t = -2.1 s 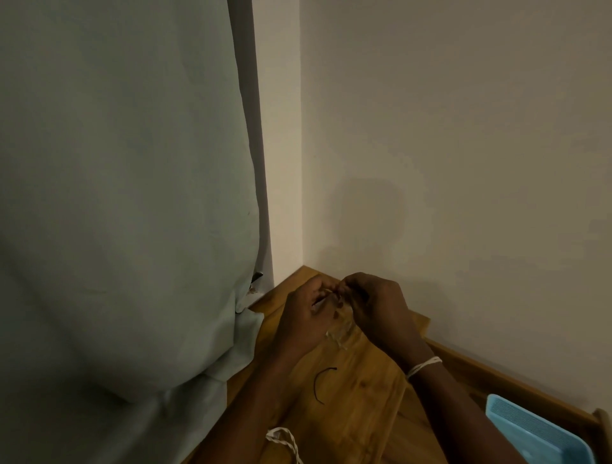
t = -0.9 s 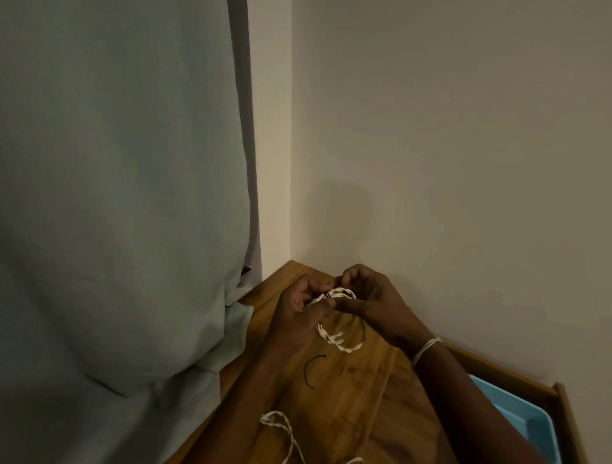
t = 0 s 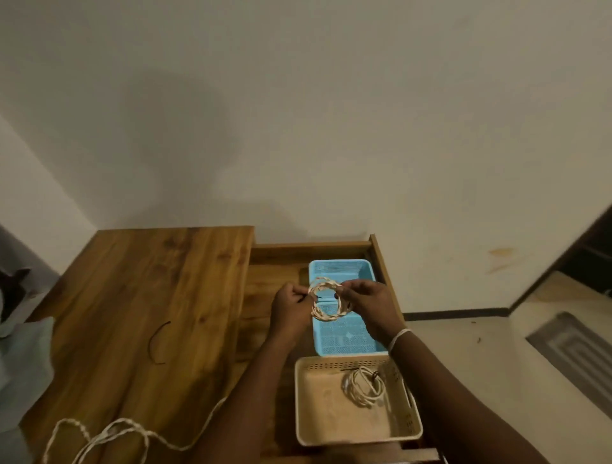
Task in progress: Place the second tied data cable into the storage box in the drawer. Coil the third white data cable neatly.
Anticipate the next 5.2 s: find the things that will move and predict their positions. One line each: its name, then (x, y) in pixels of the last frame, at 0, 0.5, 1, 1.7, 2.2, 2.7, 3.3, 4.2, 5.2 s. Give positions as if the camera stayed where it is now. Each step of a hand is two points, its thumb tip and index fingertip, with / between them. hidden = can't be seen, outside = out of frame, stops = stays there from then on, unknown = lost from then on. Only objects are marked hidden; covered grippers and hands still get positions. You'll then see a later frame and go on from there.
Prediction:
white twisted data cable: (329, 299) (358, 322) (353, 315) (352, 314) (343, 318) hidden hidden hidden hidden
white twisted data cable: (120, 435) (120, 435) (120, 435) (120, 435) (120, 435) outside outside outside outside
left hand: (312, 294)/(309, 292) (348, 330)/(349, 327) (341, 318)/(343, 314) (341, 319)/(342, 315) (260, 313)/(260, 311) outside outside outside outside
right hand: (339, 290)/(340, 291) (369, 320)/(365, 319) (362, 316)/(361, 317) (359, 318)/(356, 314) (274, 311)/(277, 307) outside outside outside outside

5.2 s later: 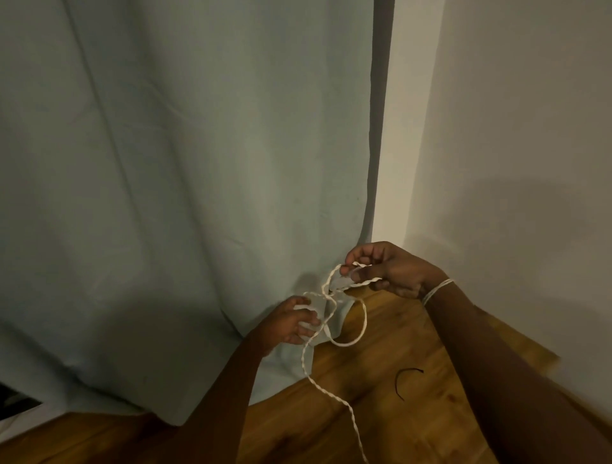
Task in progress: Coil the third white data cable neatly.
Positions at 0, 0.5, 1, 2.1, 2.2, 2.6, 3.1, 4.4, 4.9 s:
white twisted data cable: (332, 314) (322, 334) (325, 356) (329, 353) (327, 362) (325, 371) (331, 337) (306, 293) (293, 333)
left hand: (316, 317)/(315, 306) (320, 352)/(298, 346) (351, 392)/(353, 404) unknown
right hand: (353, 276)/(343, 268) (326, 294)/(318, 285) (333, 320)/(324, 313) (321, 322)/(331, 311) (321, 330)/(329, 315) (327, 339)/(327, 331) (313, 314)/(313, 325) (305, 274)/(303, 278) (285, 325)/(277, 327)

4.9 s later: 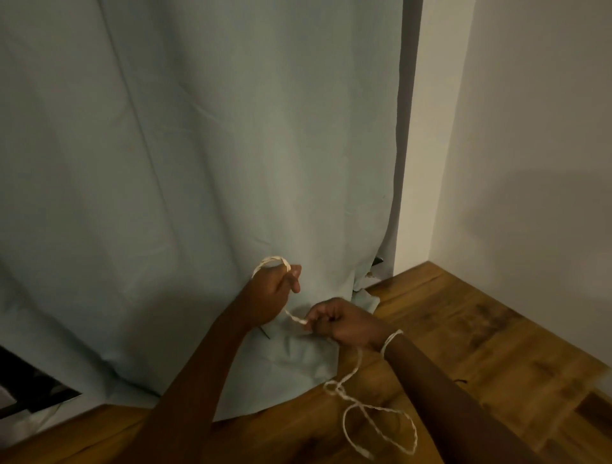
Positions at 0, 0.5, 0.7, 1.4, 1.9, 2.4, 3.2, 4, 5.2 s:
white twisted data cable: (320, 335) (312, 286) (306, 313) (319, 260) (336, 273) (332, 268) (329, 264) (329, 261) (326, 271)
left hand: (294, 265)/(295, 285) (281, 239)/(285, 264) (291, 234)/(310, 241) (292, 256)/(295, 273) (298, 259)/(301, 280) (303, 263)/(300, 287) (314, 238)/(317, 259) (318, 252)/(315, 279) (313, 250)/(323, 268)
right hand: (313, 326)/(305, 329) (311, 290)/(308, 298) (312, 347)/(302, 347) (355, 275)/(348, 269) (348, 282)/(340, 271) (362, 255)/(359, 256) (332, 281)/(331, 301) (359, 261)/(360, 270) (348, 278)/(335, 269)

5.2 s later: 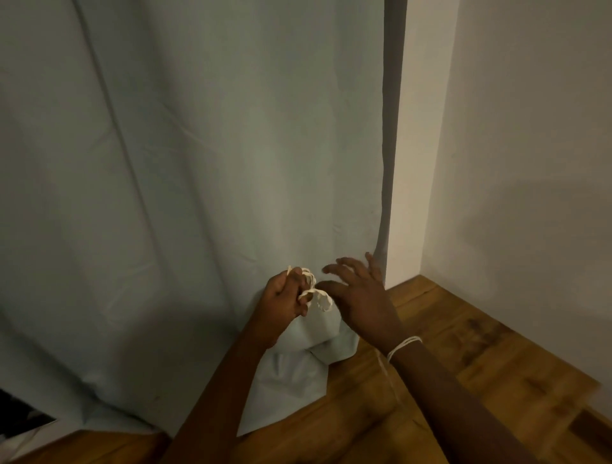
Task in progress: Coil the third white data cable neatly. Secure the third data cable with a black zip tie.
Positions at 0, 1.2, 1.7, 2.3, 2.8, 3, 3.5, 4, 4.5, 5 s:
white twisted data cable: (310, 289) (306, 306) (293, 273) (318, 289) (288, 277) (286, 279) (320, 316) (340, 306) (378, 331) (390, 333)
black zip tie: (435, 420) (435, 420) (435, 420) (435, 420) (435, 420) (435, 420) (435, 420) (435, 420) (435, 420) (440, 404)
left hand: (297, 268)/(306, 287) (303, 286)/(313, 312) (313, 268)/(314, 272) (305, 265)/(327, 275) (304, 276)/(312, 266) (304, 278)/(307, 285) (324, 288)/(328, 314) (321, 265)/(346, 290) (373, 281)/(377, 316) (382, 306)/(384, 330)
right hand: (332, 295)/(320, 286) (330, 288)/(330, 281) (306, 352)/(299, 340) (330, 282)/(317, 289) (305, 335)/(296, 325) (318, 311)/(302, 314) (321, 292)/(317, 266) (340, 263)/(333, 282) (383, 276)/(379, 304) (447, 399)/(428, 392)

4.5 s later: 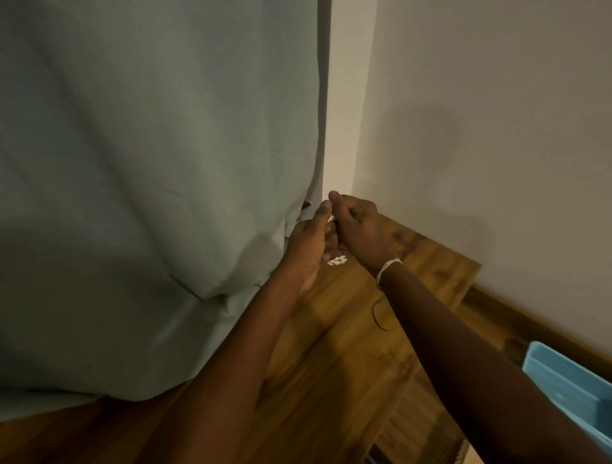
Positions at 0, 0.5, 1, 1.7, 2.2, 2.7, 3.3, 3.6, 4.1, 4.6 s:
white twisted data cable: (335, 249) (340, 252) (335, 254) (337, 235) (341, 236) (338, 236) (337, 221) (326, 215) (337, 220) (343, 227)
black zip tie: (374, 311) (379, 307) (376, 294) (320, 220) (322, 211) (321, 206) (329, 193) (327, 198) (345, 194) (345, 203)
left hand: (327, 199)/(334, 234) (330, 228)/(334, 250) (324, 230)/(330, 251) (320, 216)/(332, 236) (325, 220)/(334, 239) (327, 216)/(326, 233) (323, 200)/(322, 201) (314, 199)/(316, 196) (334, 191)/(336, 183) (334, 193)/(336, 189)
right hand: (336, 194)/(333, 223) (384, 299)/(368, 297) (369, 293)/(370, 300) (331, 243)/(331, 247) (333, 239)/(324, 242) (326, 228)/(310, 233) (324, 225)/(315, 224) (336, 218)/(331, 221) (350, 192)/(349, 182) (347, 189)/(339, 190)

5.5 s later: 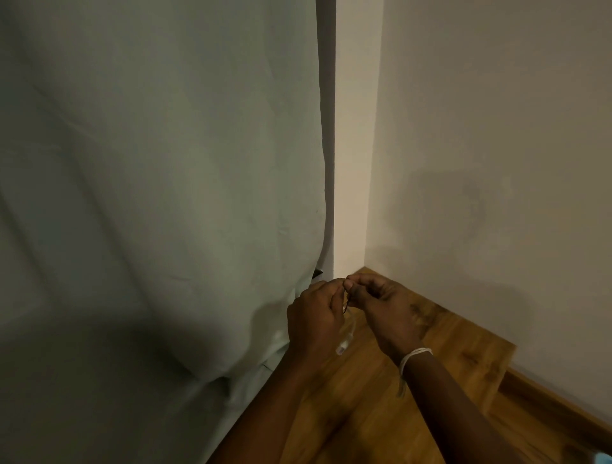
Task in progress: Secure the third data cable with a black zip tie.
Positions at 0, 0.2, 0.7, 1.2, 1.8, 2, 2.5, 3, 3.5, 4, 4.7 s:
white twisted data cable: (345, 316) (348, 315) (356, 304) (368, 299) (384, 300) (389, 299) (394, 299) (388, 304) (389, 317) (382, 316) (376, 316)
black zip tie: (346, 293) (348, 292) (354, 276) (365, 267) (382, 264) (387, 264) (393, 265) (390, 267) (400, 287) (409, 277) (389, 279)
left hand: (342, 284)/(343, 285) (343, 280)/(344, 280) (349, 268)/(350, 267) (357, 260)/(359, 261) (378, 258)/(376, 254) (383, 258)/(381, 254) (389, 261)/(386, 264) (386, 266)/(381, 260) (396, 281)/(394, 275) (404, 275)/(407, 271) (388, 276)/(386, 280)
right hand: (352, 284)/(345, 280) (353, 280)/(346, 280) (360, 264)/(353, 262) (372, 256)/(364, 254) (390, 256)/(383, 252) (397, 257)/(388, 252) (402, 257)/(393, 256) (396, 263)/(390, 261) (405, 275)/(400, 279) (415, 270)/(409, 279) (396, 273)/(388, 272)

